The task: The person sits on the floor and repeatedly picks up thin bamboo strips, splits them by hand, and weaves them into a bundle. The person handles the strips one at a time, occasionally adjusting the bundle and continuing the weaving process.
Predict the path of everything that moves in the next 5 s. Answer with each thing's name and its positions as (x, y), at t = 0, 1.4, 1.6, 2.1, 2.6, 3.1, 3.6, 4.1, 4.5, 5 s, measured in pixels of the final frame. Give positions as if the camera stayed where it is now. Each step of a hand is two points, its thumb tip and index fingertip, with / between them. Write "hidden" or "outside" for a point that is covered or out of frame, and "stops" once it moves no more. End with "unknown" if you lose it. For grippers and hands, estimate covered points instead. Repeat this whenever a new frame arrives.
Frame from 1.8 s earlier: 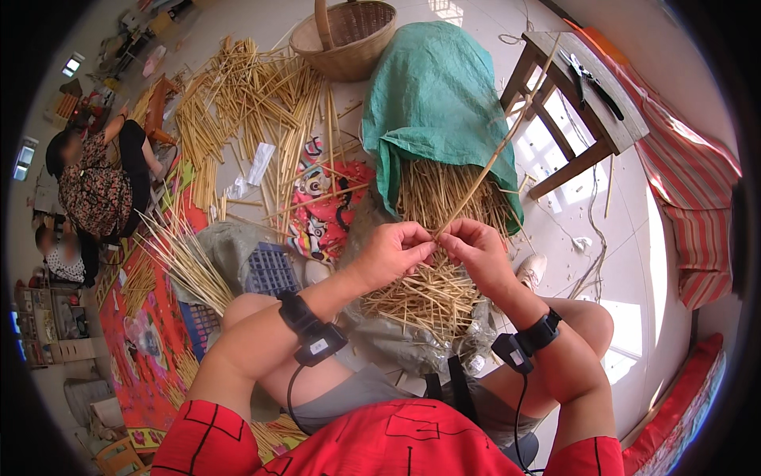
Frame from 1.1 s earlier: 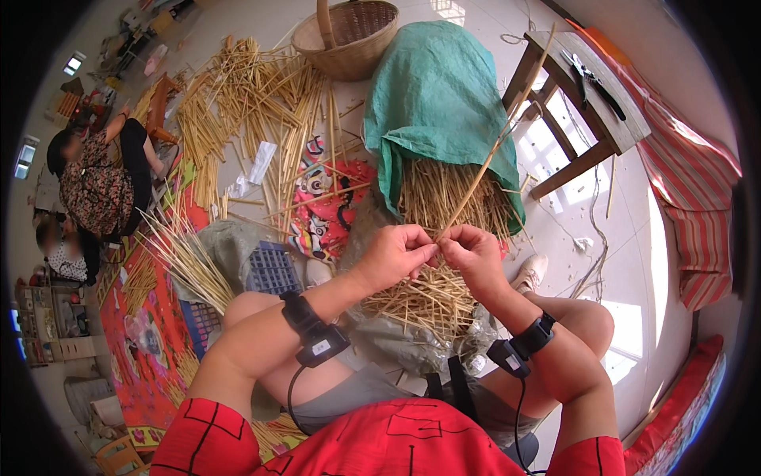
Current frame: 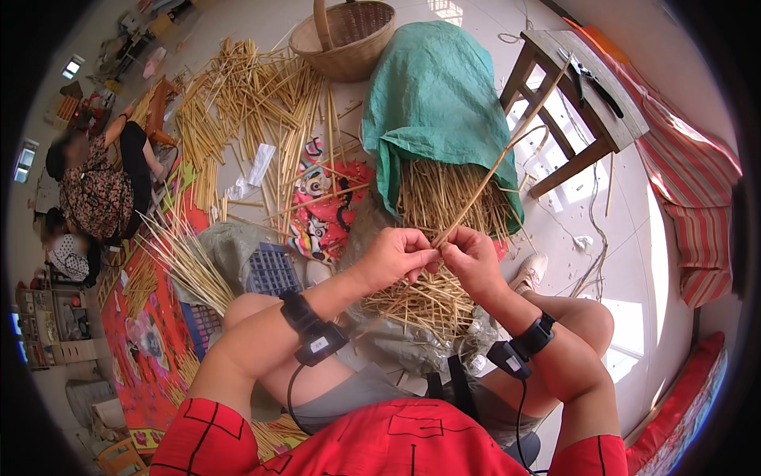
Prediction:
thin straw stalk: (471, 202) (464, 198) (466, 198) (462, 198) (462, 197) (464, 201) (469, 204) (465, 200) (441, 186) (390, 167)
left hand: (435, 253)/(432, 259) (434, 250)/(435, 259) (435, 252)/(436, 263) (434, 252)/(438, 263) (435, 256)/(443, 267) (436, 256)/(443, 270) (438, 260)/(443, 271) (437, 250)/(442, 259) (428, 232)/(435, 238) (391, 197)/(398, 202)
right hand: (441, 246)/(437, 247) (441, 247)/(441, 247) (441, 248)/(441, 248) (442, 247)/(442, 249) (444, 249)/(443, 253) (445, 247)/(444, 250) (473, 210)/(470, 205) (457, 221)/(453, 223) (456, 222)/(452, 227) (444, 303)/(451, 295)

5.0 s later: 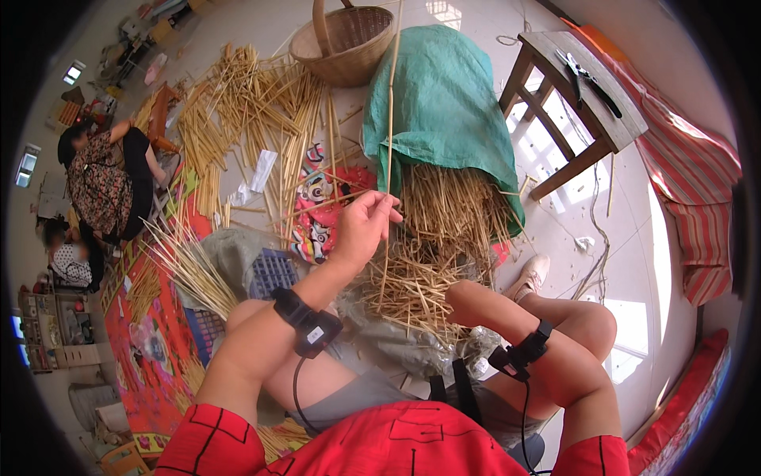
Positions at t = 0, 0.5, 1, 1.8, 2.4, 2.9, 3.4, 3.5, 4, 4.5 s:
thin straw stalk: (389, 173) (482, 199) (452, 223) (435, 241) (437, 245) stops
left hand: (391, 201)/(397, 206) (433, 260)/(434, 243) (431, 246)/(433, 243) (432, 249)/(426, 249) (435, 253)/(433, 256) (434, 254)/(433, 255) (432, 250)/(433, 256) (431, 249)/(433, 255) (432, 248)/(432, 253) (434, 251)/(438, 260)
right hand: (445, 306)/(452, 298) (470, 206)/(464, 213) (457, 221)/(453, 221) (444, 238)/(440, 240) (446, 242)/(443, 244) stops

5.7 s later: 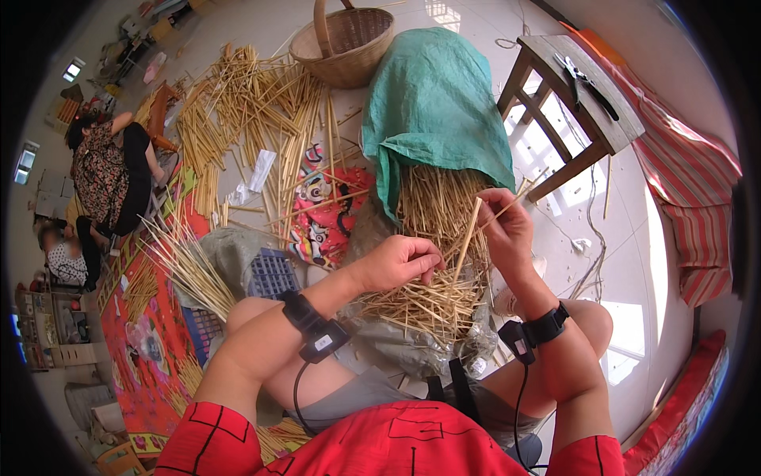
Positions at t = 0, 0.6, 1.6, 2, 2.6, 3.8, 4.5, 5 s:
thin straw stalk: (438, 255) (391, 197) (408, 211) (354, 201) (110, 237) hidden hidden hidden
left hand: (438, 260)/(441, 270) (397, 197)/(397, 203) (408, 210)/(408, 213) (332, 152)/(343, 155) (62, 239)/(68, 231) (355, 196)/(362, 193) (375, 213)/(371, 207) (412, 236)/(409, 246)
right hand: (479, 203)/(479, 200) (465, 279)/(472, 275) (434, 264)/(436, 258) (411, 312)/(408, 298) (441, 287)/(442, 275) (448, 264)/(458, 258) (419, 241)/(423, 240) (440, 356)/(432, 354)

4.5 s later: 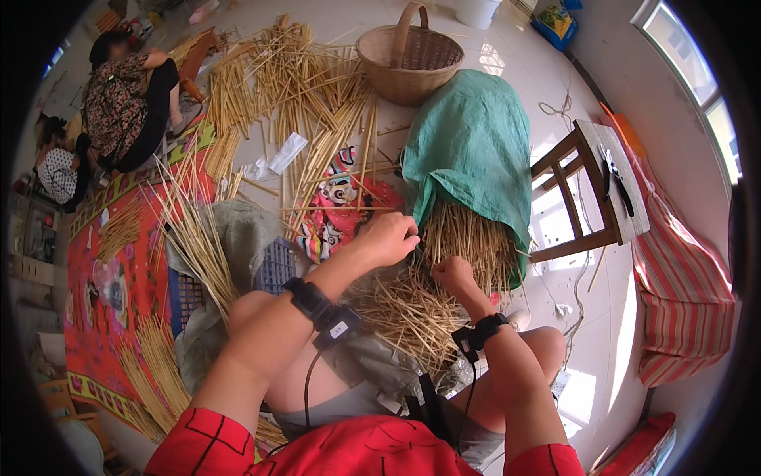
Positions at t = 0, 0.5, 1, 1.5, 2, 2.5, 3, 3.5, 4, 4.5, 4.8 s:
straw stalk with dry leaves: hidden (440, 294) (520, 328) (429, 199) (415, 172) (440, 190) (468, 198) (470, 197) (472, 198) (468, 197) (466, 196)
left hand: (416, 238)/(411, 231) (438, 268)/(430, 276) (487, 292)/(491, 307) (438, 191)/(438, 207) (445, 202)/(439, 209) (450, 224)/(448, 232) (468, 239)/(460, 250) (470, 241)/(460, 253) (471, 235)/(470, 245) (468, 231)/(468, 239) (467, 230)/(468, 237)
right hand: (435, 272)/(438, 272) (453, 383)/(444, 380) (651, 373)/(635, 377) (561, 301)/(559, 304) (466, 297)/(454, 298) (450, 313)/(444, 314) (448, 316)/(443, 320) (450, 310)/(446, 312) (454, 307)/(449, 312) (446, 316)/(444, 317) (448, 315)/(446, 315)

